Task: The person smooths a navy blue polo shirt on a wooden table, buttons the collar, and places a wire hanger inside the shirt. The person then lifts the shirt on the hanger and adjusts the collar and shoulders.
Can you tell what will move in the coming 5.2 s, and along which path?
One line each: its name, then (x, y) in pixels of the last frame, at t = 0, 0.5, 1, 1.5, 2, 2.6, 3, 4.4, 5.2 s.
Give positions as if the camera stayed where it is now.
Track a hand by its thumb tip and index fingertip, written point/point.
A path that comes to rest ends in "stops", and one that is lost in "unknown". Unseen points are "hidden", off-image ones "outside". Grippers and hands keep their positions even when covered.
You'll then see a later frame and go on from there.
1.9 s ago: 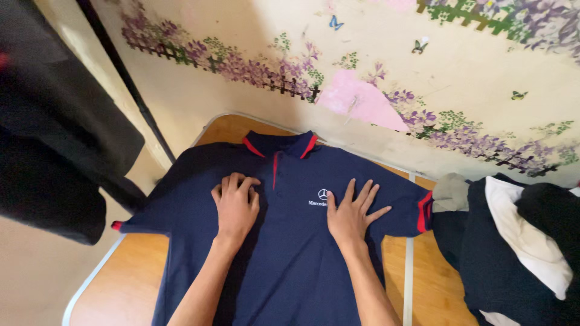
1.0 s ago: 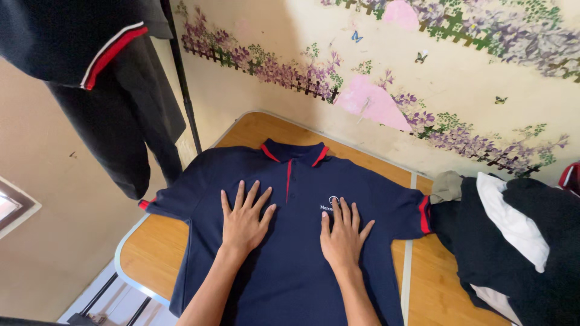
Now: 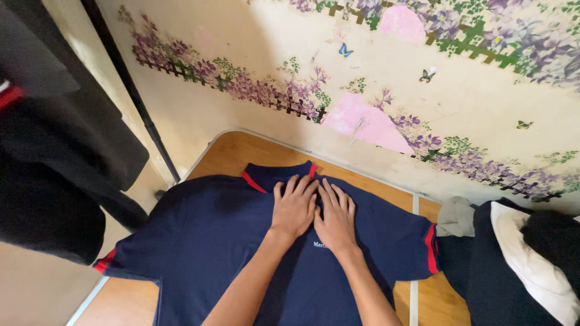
navy blue polo shirt with red trim: (265, 272) (258, 274) (274, 273) (276, 275) (275, 274) (266, 272) (267, 275) (283, 273) (283, 274)
left hand: (313, 198)/(315, 180) (309, 193)/(310, 176) (358, 213)/(357, 192) (360, 217)/(357, 194) (334, 207)/(337, 193) (255, 192)/(246, 173) (237, 202)/(232, 181) (276, 201)/(285, 183) (274, 204)/(286, 184)
right hand: (317, 209)/(321, 185) (365, 216)/(376, 196) (374, 220)/(388, 202) (426, 228)/(431, 218) (337, 223)/(340, 202) (263, 205)/(259, 186) (276, 205)/(274, 190) (296, 185)/(301, 185) (297, 184)/(302, 184)

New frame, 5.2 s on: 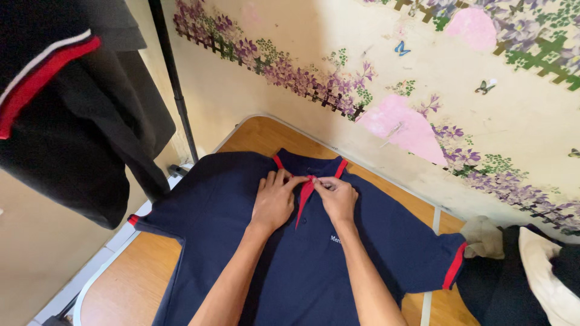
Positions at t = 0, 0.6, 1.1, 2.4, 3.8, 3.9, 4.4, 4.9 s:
navy blue polo shirt with red trim: (288, 267) (287, 265) (288, 267) (290, 268) (288, 278) (289, 276) (292, 276) (287, 279)
left hand: (290, 195)/(305, 178) (293, 194)/(305, 175) (292, 193)/(304, 176) (293, 193)/(304, 176) (293, 208)/(293, 190) (293, 207)/(293, 190) (293, 207)/(293, 189) (231, 189)/(224, 168)
right hand: (316, 179)/(320, 180) (316, 180)/(323, 181) (305, 201)/(314, 198) (304, 201)/(314, 197) (301, 221)/(306, 216) (301, 218)/(307, 215) (302, 220)/(318, 216) (312, 215)/(320, 201)

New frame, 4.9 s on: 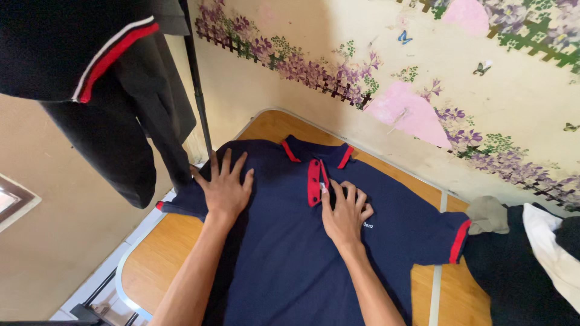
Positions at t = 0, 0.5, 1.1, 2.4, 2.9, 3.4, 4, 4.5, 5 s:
navy blue polo shirt with red trim: (303, 254) (305, 253) (305, 263) (292, 254) (298, 247) (298, 249) (297, 261) stops
left hand: (251, 172)/(244, 153) (284, 182)/(282, 165) (284, 193)/(281, 174) (364, 199)/(366, 179) (331, 167)/(334, 158) (284, 163)/(281, 144) (265, 175)/(260, 156) (316, 176)/(313, 159) (374, 207)/(378, 191)
right hand: (325, 196)/(332, 183) (330, 203)/(333, 184) (346, 213)/(355, 194) (384, 224)/(406, 200) (348, 189)/(357, 170) (328, 177)/(349, 164) (328, 189)/(342, 171) (368, 204)/(377, 184) (389, 216)/(404, 206)

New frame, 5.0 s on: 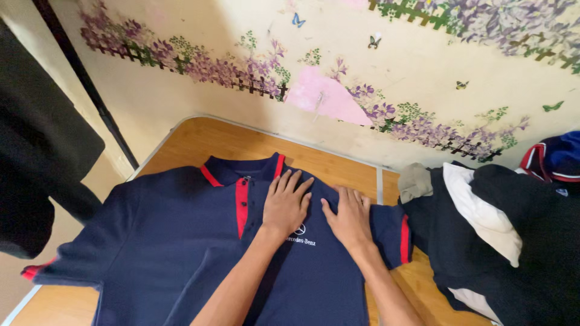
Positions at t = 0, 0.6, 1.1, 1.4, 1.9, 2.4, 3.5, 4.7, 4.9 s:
left hand: (308, 195)/(310, 178) (340, 196)/(339, 189) (385, 207)/(382, 201) (391, 202)/(387, 198) (400, 207)/(398, 198) (410, 206)/(411, 198) (338, 195)/(338, 182) (324, 200)/(327, 178) (310, 202)/(313, 190)
right hand: (323, 200)/(336, 187) (371, 210)/(382, 203) (422, 212)/(427, 201) (426, 217)/(431, 208) (422, 224)/(440, 224) (426, 223)/(438, 213) (436, 214)/(445, 193) (365, 212)/(363, 197) (320, 215)/(321, 198)

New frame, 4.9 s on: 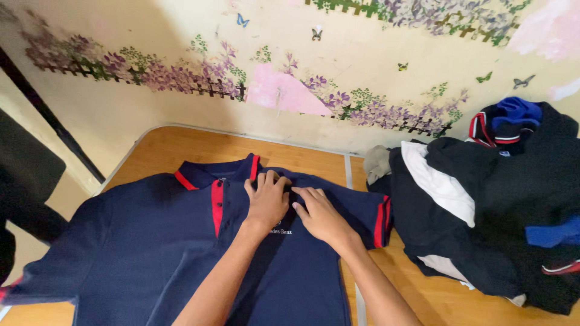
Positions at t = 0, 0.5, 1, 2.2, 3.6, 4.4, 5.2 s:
navy blue polo shirt with red trim: (217, 274) (211, 277) (217, 267) (239, 269) (233, 277) (229, 271) (231, 269)
left hand: (285, 195)/(286, 182) (244, 188)/(233, 163) (182, 187)/(168, 170) (163, 202)/(150, 182) (175, 226)/(161, 203) (206, 202)/(199, 185) (179, 181)/(165, 166)
right hand: (294, 205)/(293, 188) (255, 197)/(256, 176) (222, 192)/(226, 170) (253, 188)/(253, 173) (235, 224)/(248, 198) (237, 201)/(247, 183) (251, 184)/(258, 161)

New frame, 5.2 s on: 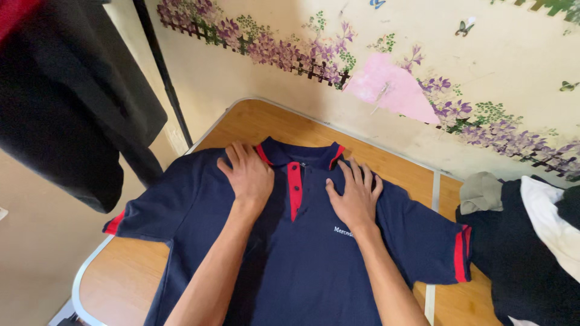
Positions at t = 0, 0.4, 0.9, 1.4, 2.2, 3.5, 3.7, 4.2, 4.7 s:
navy blue polo shirt with red trim: (290, 263) (285, 253) (284, 251) (282, 248) (281, 253) (286, 258) (281, 258) (284, 259) (287, 259)
left hand: (263, 162)/(255, 144) (343, 165)/(331, 151) (336, 165)/(341, 159) (319, 147)/(322, 143) (348, 153)/(339, 140) (381, 197)/(376, 174) (377, 197)/(374, 174) (304, 172)/(314, 164) (287, 179)/(300, 163)
right hand: (329, 183)/(342, 161) (340, 186)/(348, 166) (350, 157)/(355, 167) (354, 151)/(357, 154) (350, 173)/(349, 158) (492, 209)/(498, 192) (437, 200)/(437, 187) (351, 188)/(371, 166) (323, 174)/(334, 160)

